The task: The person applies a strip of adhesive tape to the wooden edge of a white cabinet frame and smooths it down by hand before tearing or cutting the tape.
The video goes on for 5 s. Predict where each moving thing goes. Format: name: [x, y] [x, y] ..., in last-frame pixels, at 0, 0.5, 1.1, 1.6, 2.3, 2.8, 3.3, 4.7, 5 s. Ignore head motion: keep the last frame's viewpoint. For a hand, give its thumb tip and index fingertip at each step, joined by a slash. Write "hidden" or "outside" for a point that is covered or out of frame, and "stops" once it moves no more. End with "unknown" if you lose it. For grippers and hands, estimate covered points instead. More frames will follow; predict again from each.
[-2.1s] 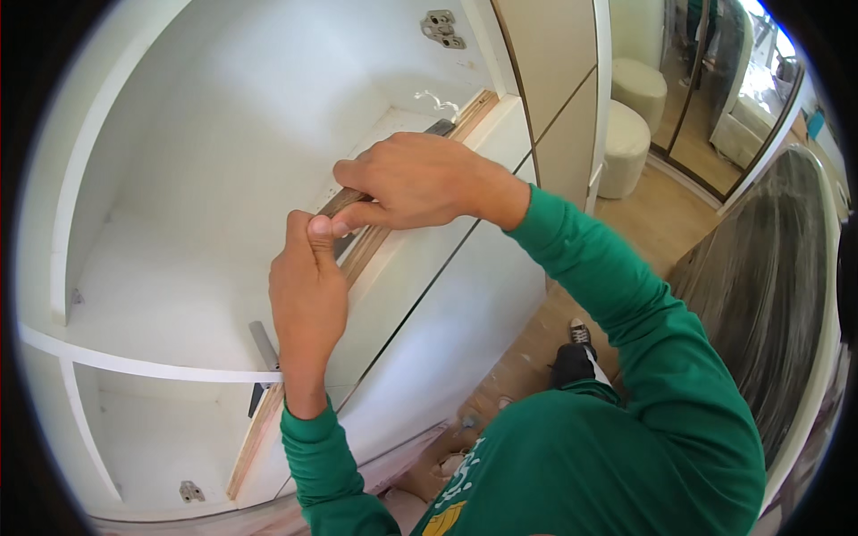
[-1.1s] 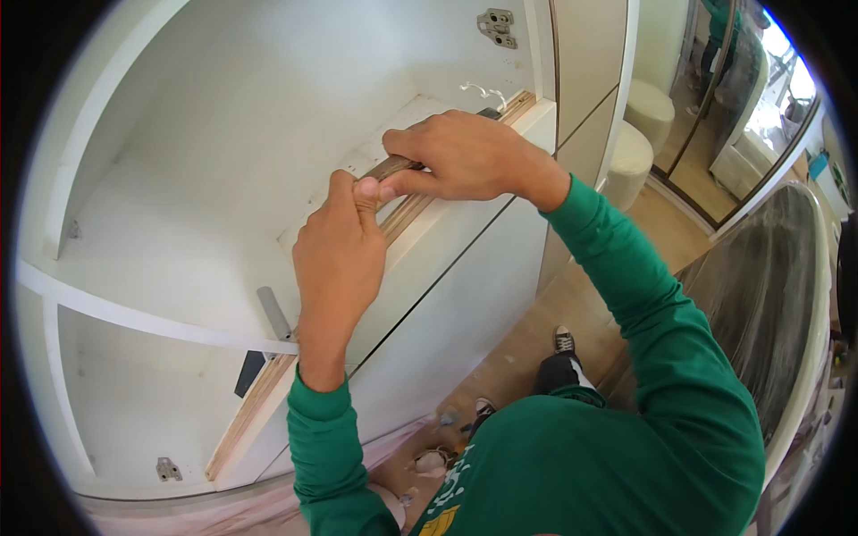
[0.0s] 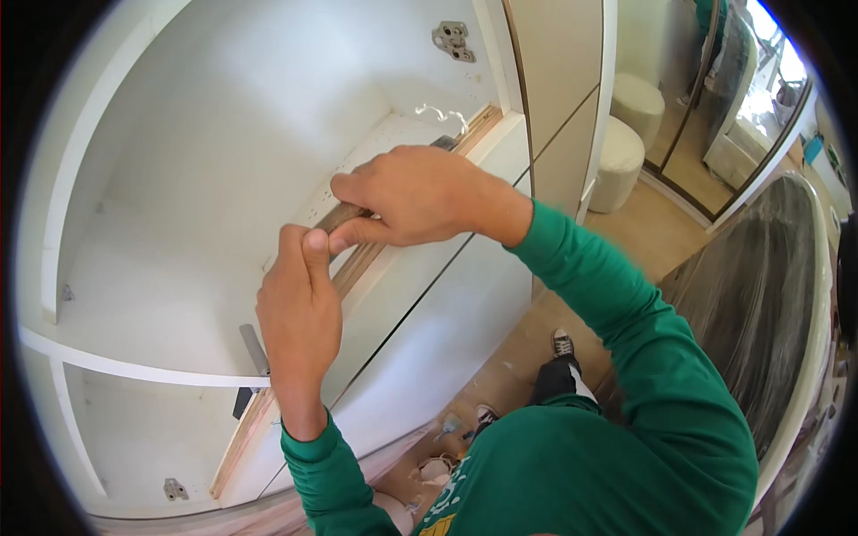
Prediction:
wooden-handled chisel: [346, 214] [353, 204] [364, 184] [355, 195] [359, 186] [358, 191] [358, 185] [377, 161] [354, 192]
left hand: [311, 227]/[313, 258] [320, 213]/[321, 248] [333, 186]/[331, 216] [321, 203]/[321, 240] [327, 186]/[329, 216] [327, 198]/[328, 231] [327, 189]/[329, 221] [344, 161]/[343, 191] [323, 195]/[327, 229]
right hand: [335, 247]/[376, 206] [342, 233]/[387, 196] [352, 210]/[396, 178] [343, 224]/[385, 191] [348, 210]/[391, 179] [351, 217]/[392, 183] [348, 210]/[393, 179] [362, 182]/[407, 159] [345, 215]/[388, 184]

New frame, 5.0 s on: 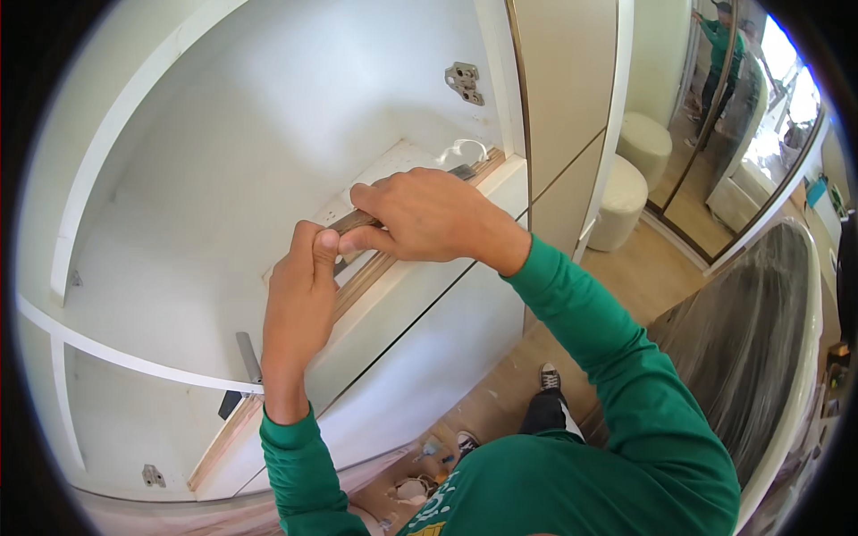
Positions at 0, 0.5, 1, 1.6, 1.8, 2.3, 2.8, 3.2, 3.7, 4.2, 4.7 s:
wooden-handled chisel: [358, 221] [372, 210] [387, 196] [375, 207] [371, 207] [377, 200] [370, 208] [368, 204] [380, 197] [370, 211] [374, 207]
left hand: [328, 222]/[329, 253] [346, 212]/[342, 243] [355, 197]/[352, 225] [344, 212]/[344, 243] [342, 208]/[340, 238] [351, 198]/[349, 227] [344, 213]/[343, 242] [344, 202]/[344, 234] [353, 196]/[355, 227] [347, 215]/[344, 244] [351, 212]/[346, 239]
right hand: [347, 243]/[391, 216] [360, 234]/[406, 208] [370, 214]/[415, 195] [368, 230]/[406, 205] [362, 228]/[405, 204] [367, 218]/[413, 198] [364, 233]/[403, 207] [362, 226]/[402, 202] [370, 215]/[412, 196] [366, 232]/[403, 206] [371, 229]/[410, 204]

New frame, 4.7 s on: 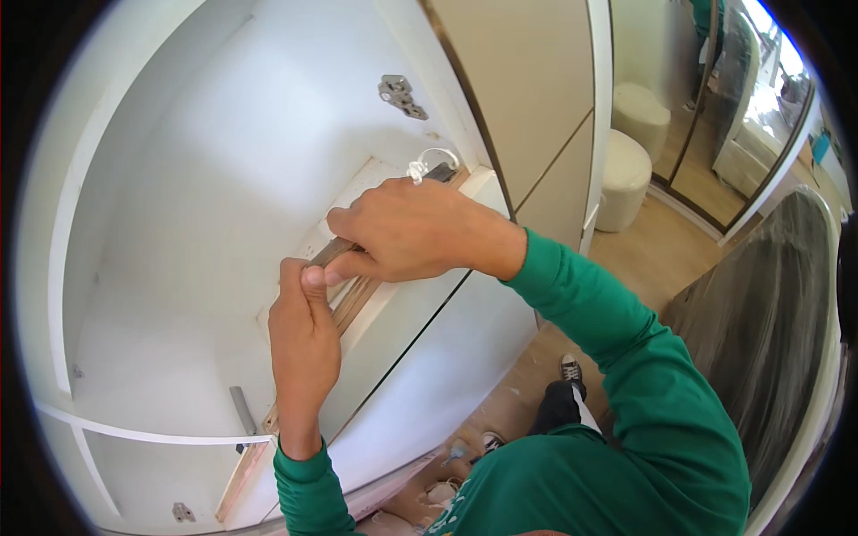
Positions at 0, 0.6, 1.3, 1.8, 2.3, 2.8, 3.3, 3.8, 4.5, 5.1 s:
wooden-handled chisel: [337, 249] [339, 258] [346, 255] [346, 258] [529, 359] [711, 220] [729, 311] [394, 342] [282, 361] [296, 347]
curled white edge-tape trimming: [424, 163] [424, 163] [424, 163] [424, 163] [476, 199] [619, 343] hidden hidden hidden hidden
left hand: [309, 262]/[316, 284] [310, 266]/[317, 299] [316, 267]/[320, 302] [323, 272]/[327, 291] [458, 209]/[419, 183] [553, 324]/[588, 293] [531, 223]/[490, 176] [469, 456]/[498, 428] [269, 383]/[267, 359] [271, 365]/[280, 355]
right hand: [334, 275]/[376, 237] [338, 279]/[372, 240] [343, 284]/[381, 239] [351, 284]/[380, 242] [519, 406]/[522, 319] [735, 244]/[682, 204] [744, 346]/[704, 289] [382, 391]/[409, 317] [286, 388]/[312, 337] [298, 381]/[327, 325]

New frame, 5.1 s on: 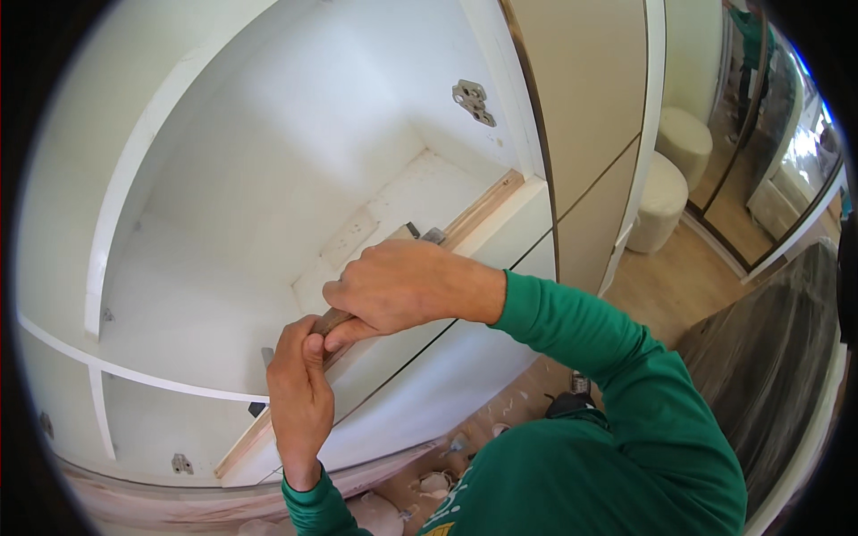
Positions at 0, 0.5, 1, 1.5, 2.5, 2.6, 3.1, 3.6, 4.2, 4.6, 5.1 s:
wooden-handled chisel: [335, 319] [311, 327] [316, 340] [309, 334] [320, 333] [318, 333] [325, 326] [339, 318] [330, 319] [312, 338] [326, 326]
left hand: [310, 333]/[317, 325] [286, 338]/[297, 333] [295, 347]/[303, 340] [290, 343]/[298, 337] [298, 342]/[305, 334] [298, 340]/[307, 334] [304, 332]/[316, 327] [320, 324]/[329, 318] [306, 333]/[317, 324] [291, 344]/[306, 337] [305, 336]/[316, 327]
right hand: [334, 351]/[367, 302] [313, 357]/[345, 310] [319, 366]/[350, 319] [317, 362]/[347, 313] [325, 359]/[355, 313] [324, 357]/[355, 315] [328, 358]/[361, 309] [342, 344]/[379, 296] [330, 349]/[366, 304] [319, 361]/[353, 323] [330, 351]/[364, 308]

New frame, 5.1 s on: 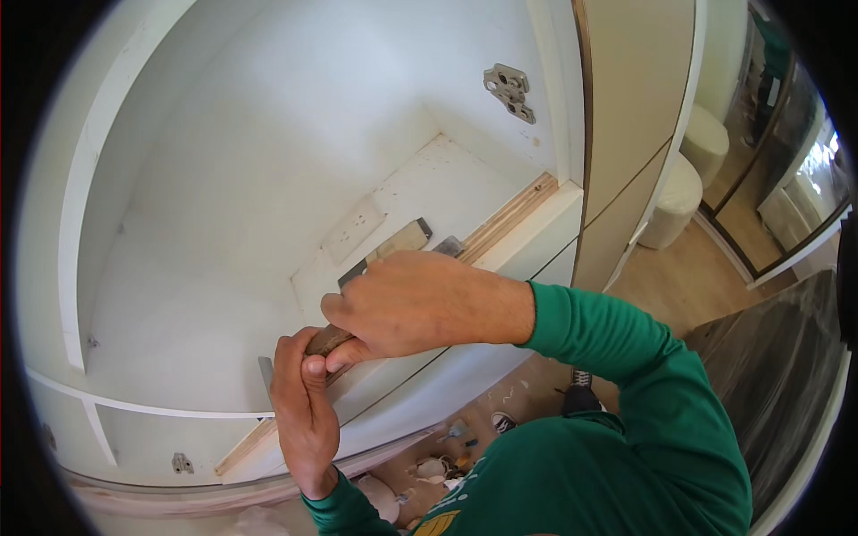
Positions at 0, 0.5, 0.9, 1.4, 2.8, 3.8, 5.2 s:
wooden-handled chisel: [331, 338] [342, 330] [348, 324] [354, 319] [373, 305] [387, 285] [388, 285]
left hand: [308, 351]/[320, 336] [316, 342]/[328, 327] [324, 337]/[335, 322] [330, 331]/[341, 318] [352, 318]/[356, 300] [365, 297]/[369, 282] [372, 294]/[374, 282]
right hand: [336, 368]/[373, 317] [344, 362]/[382, 309] [352, 357]/[393, 303] [358, 354]/[398, 298] [377, 338]/[416, 277] [390, 316]/[430, 267] [391, 316]/[434, 262]

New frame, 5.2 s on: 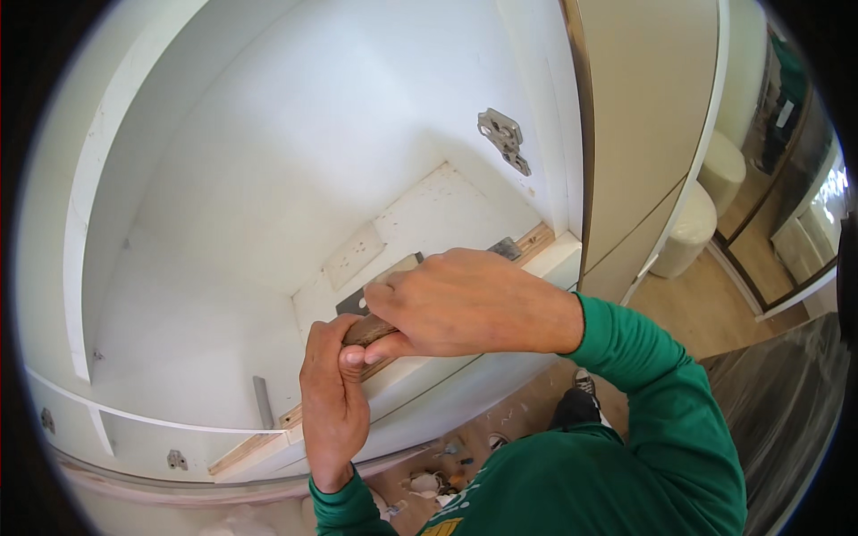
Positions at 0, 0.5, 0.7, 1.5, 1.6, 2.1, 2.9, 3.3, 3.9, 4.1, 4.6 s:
wooden-handled chisel: [373, 328] [360, 362] [541, 355] [725, 272] [726, 275] [739, 317] [650, 420] [678, 439] [604, 387] [575, 379] [554, 367]
left hand: [356, 337]/[361, 321] [312, 357]/[282, 301] [435, 323]/[378, 258] [506, 328]/[445, 277] [437, 362]/[375, 327] [363, 361]/[341, 338] [402, 326]/[410, 293] [395, 317]/[391, 312] [418, 344]/[404, 315] [417, 360]/[393, 332] [410, 369]/[402, 346]
right hand: [373, 360]/[421, 307] [377, 392]/[416, 330] [506, 417]/[541, 326] [748, 275]/[704, 262] [750, 281]/[706, 265] [753, 324]/[719, 310] [651, 461]/[631, 401] [673, 476]/[663, 418] [586, 411]/[597, 389] [566, 399]/[580, 388] [551, 386]/[556, 375]

